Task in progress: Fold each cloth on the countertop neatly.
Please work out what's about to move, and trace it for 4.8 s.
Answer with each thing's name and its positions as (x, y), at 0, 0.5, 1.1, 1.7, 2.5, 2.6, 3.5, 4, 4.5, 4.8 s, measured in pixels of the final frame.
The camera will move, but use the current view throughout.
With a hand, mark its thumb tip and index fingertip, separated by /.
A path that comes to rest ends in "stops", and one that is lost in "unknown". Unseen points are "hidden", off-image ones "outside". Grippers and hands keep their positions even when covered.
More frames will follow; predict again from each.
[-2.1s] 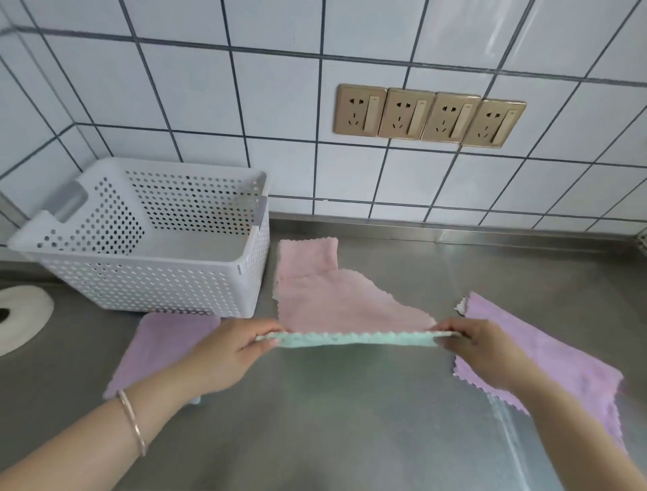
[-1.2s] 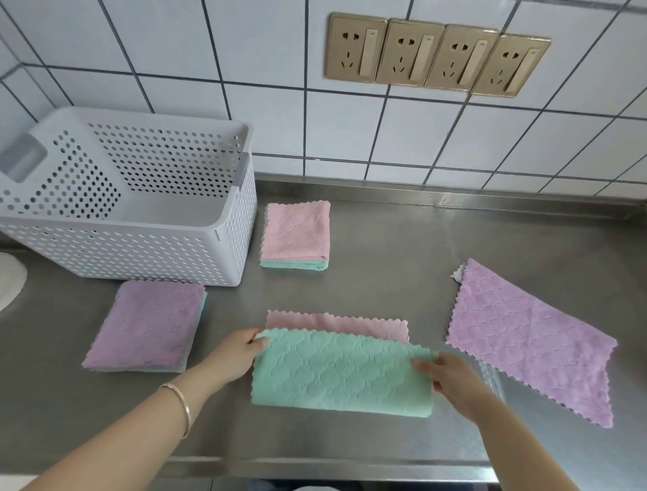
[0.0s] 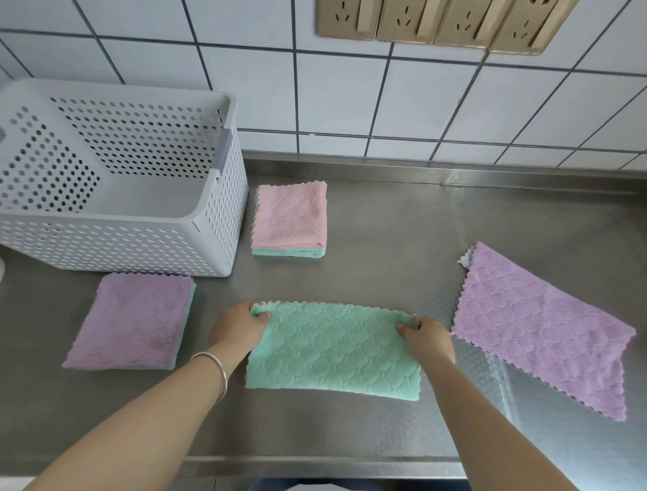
green and pink two-sided cloth: (334, 349) (335, 348) (333, 347) (304, 340) (283, 341) (282, 343) (288, 348) (294, 239) (295, 216) (293, 206)
left hand: (265, 310)/(256, 314) (357, 367)/(358, 327) (364, 372)/(366, 327) (349, 322)/(340, 323) (251, 326)/(246, 330) (246, 331)/(241, 331) (266, 352)/(240, 347) (267, 237)/(250, 215) (280, 225)/(264, 198) (297, 232)/(282, 191)
right hand: (400, 322)/(412, 325) (413, 351)/(432, 345) (400, 386)/(404, 385) (331, 394)/(332, 378) (312, 378)/(296, 325) (310, 400)/(295, 334) (317, 347)/(328, 334) (320, 242)/(325, 244) (314, 221)/(323, 221) (374, 256)/(382, 247)

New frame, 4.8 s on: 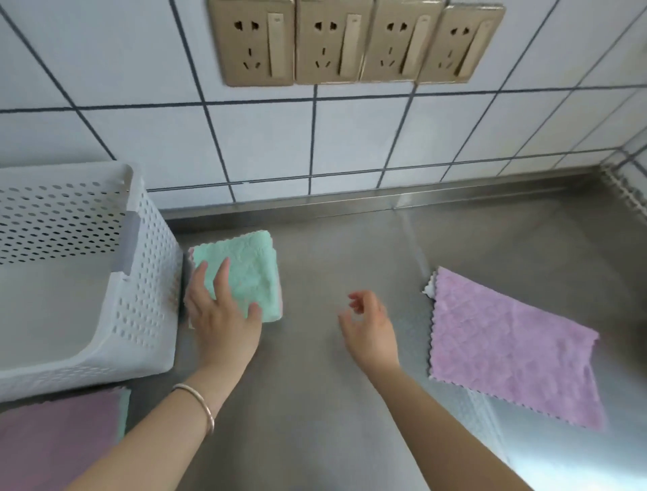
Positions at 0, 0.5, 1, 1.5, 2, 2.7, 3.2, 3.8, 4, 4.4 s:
purple and gray two-sided cloth: (511, 344) (497, 357) (380, 413) (319, 326) (327, 444) (322, 415) (320, 409) (317, 409) (317, 407) (311, 417)
left hand: (250, 304)/(224, 262) (426, 412)/(441, 360) (400, 369)/(399, 387) (159, 411)/(189, 475) outside (230, 406)/(227, 397) (229, 391)/(220, 380) (337, 460)/(333, 400) (340, 466)/(338, 398) (368, 408)/(363, 403)
right hand: (342, 314)/(349, 301) (481, 391)/(474, 381) (481, 407)/(502, 421) (491, 387)/(473, 398) outside (401, 392)/(408, 415) (395, 379)/(400, 406) (399, 430)/(420, 415) (397, 439)/(411, 433) (373, 443)/(380, 451)

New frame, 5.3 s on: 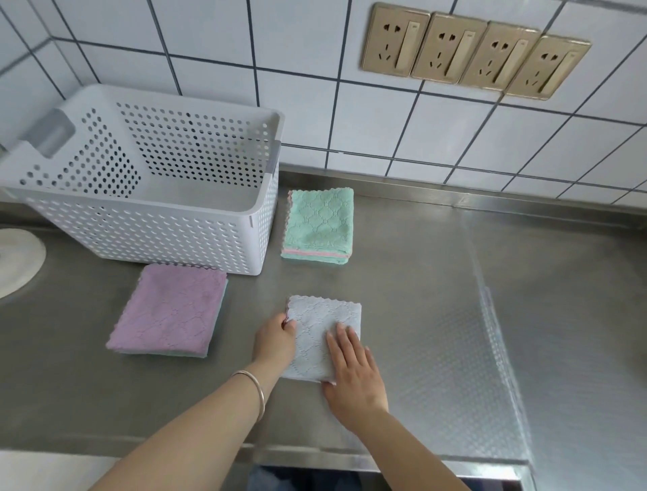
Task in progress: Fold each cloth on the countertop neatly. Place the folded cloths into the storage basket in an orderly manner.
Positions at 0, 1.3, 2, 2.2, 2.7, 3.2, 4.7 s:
purple and gray two-sided cloth: (320, 337) (324, 350) (171, 308) (173, 306) (170, 306) (163, 305) (75, 76)
folded purple and green cloth stack: (170, 310) (170, 310) (170, 310) (170, 310) (170, 310) (136, 348) (53, 135)
left hand: (290, 321)/(292, 329) (291, 326)/(282, 334) (128, 286)/(119, 291) (137, 286)/(128, 289) (162, 309)/(166, 291) (162, 301)/(155, 267) (62, 60)/(87, 93)
right hand: (322, 397)/(331, 338) (341, 348)/(344, 348) (194, 293)/(201, 293) (198, 292)/(210, 293) (182, 302)/(197, 281) (167, 290)/(199, 266) (100, 53)/(126, 95)

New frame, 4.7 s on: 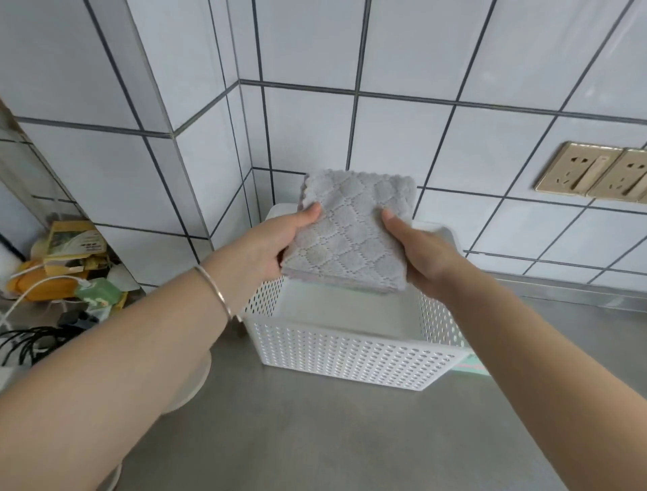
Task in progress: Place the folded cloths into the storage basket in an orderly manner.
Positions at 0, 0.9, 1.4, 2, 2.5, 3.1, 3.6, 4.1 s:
green and pink two-sided cloth: (473, 362) (473, 362) (473, 362) (473, 362) (473, 362) (490, 321) (469, 329) (556, 326)
purple and gray two-sided cloth: (352, 228) (319, 293) (323, 298) (319, 295) (307, 291) stops
folded purple and green cloth stack: (342, 284) (311, 326) (314, 327) (315, 330) (307, 328) (299, 326) stops
left hand: (329, 210)/(330, 230) (298, 284)/(291, 289) (311, 283)/(305, 263) (315, 315)/(302, 268) (425, 227)/(420, 220) (486, 321)/(447, 301) (466, 321)/(420, 317) (539, 295)/(501, 316)
right hand: (374, 207)/(366, 232) (333, 290)/(339, 305) (323, 284)/(330, 309) (323, 315)/(329, 272) (428, 228)/(414, 219) (499, 315)/(505, 326) (482, 316)/(487, 341) (567, 309)/(551, 326)

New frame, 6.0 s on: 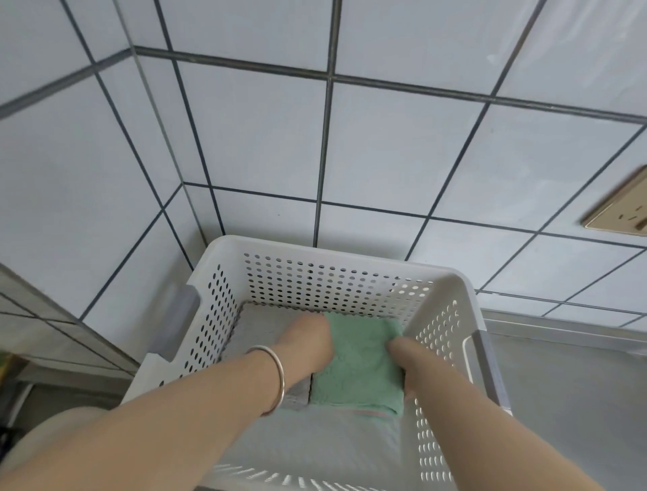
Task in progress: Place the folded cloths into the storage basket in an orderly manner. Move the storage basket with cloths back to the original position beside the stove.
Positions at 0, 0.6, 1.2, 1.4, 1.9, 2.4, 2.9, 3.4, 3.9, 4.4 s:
green and pink two-sided cloth: (359, 362) (355, 364) (364, 358) (360, 377) (360, 377) (376, 382) outside hidden hidden hidden
purple and gray two-sided cloth: (265, 336) (265, 336) (281, 353) (272, 371) (272, 371) (283, 372) (277, 455) outside hidden hidden
folded pink and green cloth stack: (359, 411) hidden hidden hidden hidden hidden outside hidden hidden hidden
folded purple and green cloth stack: (259, 392) (259, 392) (259, 392) (259, 392) (259, 392) (261, 394) (271, 435) outside hidden hidden
white perforated storage basket: (323, 375) (323, 375) (323, 375) (323, 375) (318, 376) (323, 374) (344, 476) outside hidden hidden
left hand: (322, 341)/(325, 335) (331, 395)/(335, 320) (290, 398)/(302, 327) (311, 356)/(302, 318) (209, 328)/(193, 294) (186, 314)/(194, 317) (211, 339)/(222, 346) outside unknown
right hand: (389, 350)/(384, 356) (374, 394)/(375, 327) (327, 394)/(336, 331) (326, 346)/(338, 325) (475, 359)/(492, 326) (487, 353)/(468, 343) outside unknown

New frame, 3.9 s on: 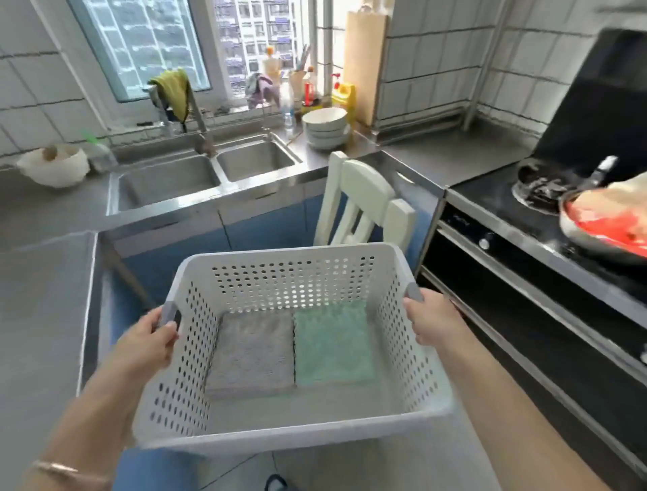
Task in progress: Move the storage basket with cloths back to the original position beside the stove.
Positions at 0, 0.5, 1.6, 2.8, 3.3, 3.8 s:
green and pink two-sided cloth: (333, 343) (601, 378) (513, 141) (467, 118) (482, 108) (490, 94)
purple and gray two-sided cloth: (253, 351) (502, 331) (469, 139) (439, 130) (457, 124) (460, 122)
folded purple and green cloth stack: hidden hidden (462, 164) (441, 147) hidden hidden
white perforated storage basket: (293, 347) (554, 354) (489, 140) (459, 126) (474, 118) (474, 116)
left hand: (170, 322)/(178, 307) (441, 266)/(441, 262) (430, 120)/(433, 117) (423, 115)/(421, 112) (440, 115)/(433, 114) (441, 109)/(428, 123)
right hand: (406, 297)/(397, 305) outside (563, 120)/(566, 120) (493, 111)/(495, 103) (496, 114)/(499, 126) (522, 74)/(518, 81)

